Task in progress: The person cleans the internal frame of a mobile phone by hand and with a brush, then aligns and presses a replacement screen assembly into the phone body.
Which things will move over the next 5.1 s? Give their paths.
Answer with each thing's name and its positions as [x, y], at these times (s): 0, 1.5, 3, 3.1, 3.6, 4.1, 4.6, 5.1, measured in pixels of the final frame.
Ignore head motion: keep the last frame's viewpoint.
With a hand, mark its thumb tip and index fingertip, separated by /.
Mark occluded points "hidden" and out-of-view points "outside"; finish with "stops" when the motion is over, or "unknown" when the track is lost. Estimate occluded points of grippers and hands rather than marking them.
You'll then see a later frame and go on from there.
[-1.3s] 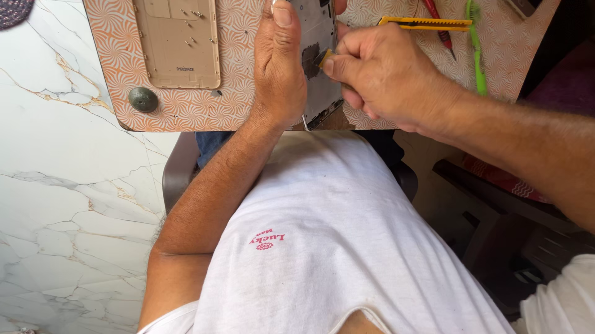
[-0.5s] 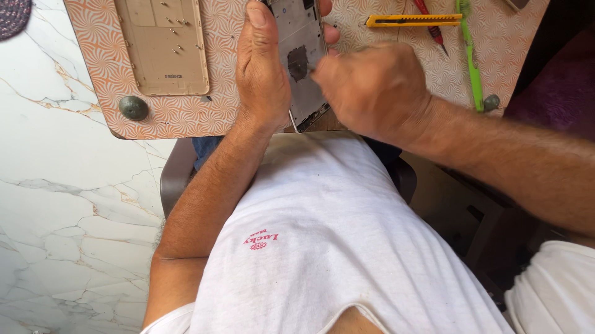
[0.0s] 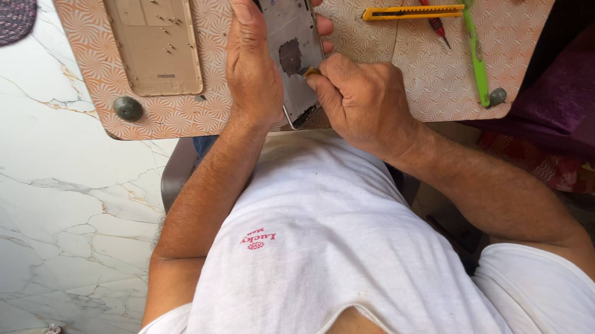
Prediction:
yellow utility knife: [312, 72] hidden hidden [298, 54] [305, 57] [307, 72] [306, 65] [303, 62]
left hand: outside [243, 12]/outside [246, 11]/outside [247, 5]/outside outside [243, 10]/outside [245, 10]/outside outside
right hand: [309, 77]/[327, 86] [325, 79]/[332, 75] [315, 46]/[330, 57] [302, 65]/[322, 58] [305, 64]/[319, 66] [316, 68]/[334, 78] [309, 76]/[324, 94] [301, 70]/[320, 63]

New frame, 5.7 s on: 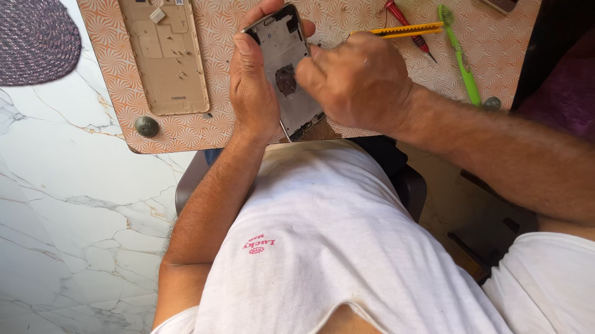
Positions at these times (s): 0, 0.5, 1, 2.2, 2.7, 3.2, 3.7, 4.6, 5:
left hand: [239, 42]/[278, 14] [238, 40]/[276, 10] [238, 37]/[279, 3] [247, 42]/[282, 14] [250, 39]/[286, 13] [249, 40]/[284, 17] [245, 39]/[283, 15] [246, 41]/[283, 18] [248, 32]/[285, 10]
right hand: [307, 63]/[322, 75] [309, 67]/[320, 82] [309, 71]/[325, 83] [302, 75]/[312, 81] [301, 77]/[319, 86] [303, 78]/[315, 95] [316, 85]/[321, 87] [305, 86]/[323, 80] [316, 86]/[328, 88]

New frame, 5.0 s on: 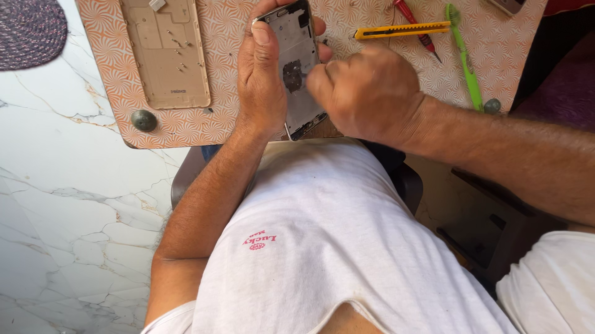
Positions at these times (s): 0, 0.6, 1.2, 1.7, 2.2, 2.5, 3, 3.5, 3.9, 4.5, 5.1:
left hand: [258, 23]/[295, 1] [258, 32]/[293, 13] [254, 30]/[290, 4] [252, 31]/[288, 3] [258, 33]/[291, 11] [255, 41]/[285, 4] [258, 36]/[288, 10] [257, 35]/[282, 1] [255, 25]/[289, 8] [251, 24]/[293, 14] [247, 32]/[289, 16]
right hand: [322, 83]/[335, 85] [312, 79]/[325, 74] [318, 86]/[328, 83] [308, 81]/[318, 71] [306, 75]/[316, 86] [307, 82]/[323, 75] [321, 62]/[337, 82] [317, 62]/[331, 72] [312, 79]/[319, 80] [308, 85]/[318, 87] [305, 81]/[319, 84]

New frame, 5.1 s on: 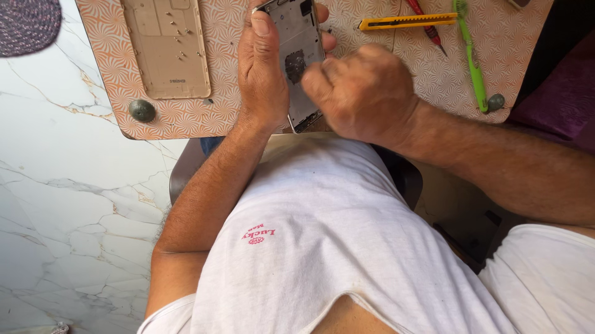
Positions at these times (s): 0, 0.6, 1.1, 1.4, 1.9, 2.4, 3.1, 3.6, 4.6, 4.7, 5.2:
yellow utility knife: hidden [336, 119] [311, 82] [311, 80] [310, 80] [310, 70] [306, 72] [298, 73] [306, 80] [307, 81] [297, 77]
left hand: [254, 23]/[296, 8] [254, 28]/[296, 13] [255, 28]/[296, 12] [246, 25]/[295, 9] [244, 25]/outside [244, 25]/outside [252, 24]/outside [244, 21]/[285, 0] [240, 22]/outside stops
right hand: [310, 75]/[324, 79] [310, 81]/[308, 103] [309, 83]/[318, 98] [308, 83]/[324, 91] [305, 84]/[323, 90] [305, 77]/[329, 82] [304, 77]/[324, 82] [296, 78]/[313, 86] [320, 48]/[339, 63] [308, 87]/[330, 97] [295, 78]/[314, 87]

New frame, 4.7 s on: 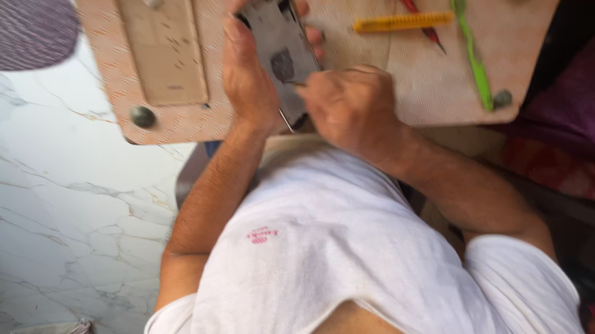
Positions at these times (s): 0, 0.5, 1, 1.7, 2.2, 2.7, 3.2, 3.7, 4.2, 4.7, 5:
opened phone body with grey inner frame: [283, 58] [282, 58] [282, 66] [280, 64] [277, 66] [271, 65] stops
yellow utility knife: [299, 84] [290, 81] [292, 85] [296, 92] [294, 91] [289, 91] [294, 97] [288, 98] stops
left hand: [228, 29]/[272, 5] [227, 33]/[274, 6] [221, 37]/[267, 4] [204, 44]/[286, 17] [209, 49]/[265, 11] [204, 55]/[258, 9] [207, 52]/[261, 15] [208, 53]/[267, 23] [207, 49]/[282, 32] [204, 47]/[280, 28] [204, 47]/[279, 27]
right hand: [300, 91]/[323, 100] [287, 82]/[307, 90] [307, 110]/[308, 100] [302, 128]/[296, 92] [300, 118]/[294, 91] [297, 116]/[290, 91] [301, 117]/[294, 93] [296, 121]/[288, 96] [294, 117]/[286, 97] [296, 113]/[289, 92] [297, 113]/[290, 92]

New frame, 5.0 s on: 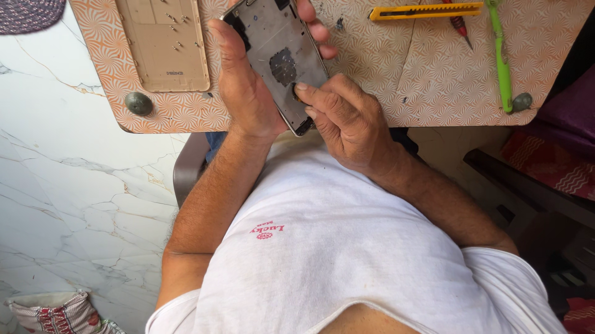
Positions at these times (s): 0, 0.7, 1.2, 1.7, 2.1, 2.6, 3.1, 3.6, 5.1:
opened phone body with grey inner frame: [280, 60] [285, 64] [285, 63] [283, 63] [283, 62] [281, 61] [286, 63] [287, 74] [289, 61]
yellow utility knife: [297, 90] [328, 106] [295, 73] [301, 79] [302, 80] [302, 78] [302, 81] [305, 90] [297, 74]
left hand: [207, 33]/[292, 13] [223, 27]/outside [219, 28]/outside [217, 26]/outside [219, 23]/outside [220, 22]/outside [219, 17]/outside [227, 14]/outside [225, 8]/outside
right hand: [306, 109]/[300, 87] [321, 89]/[319, 78] [296, 83]/[307, 73] [306, 99]/[308, 73] [308, 92]/[313, 80] [307, 94]/[309, 77] [307, 99]/[310, 80] [307, 105]/[318, 92] [312, 96]/[322, 90]

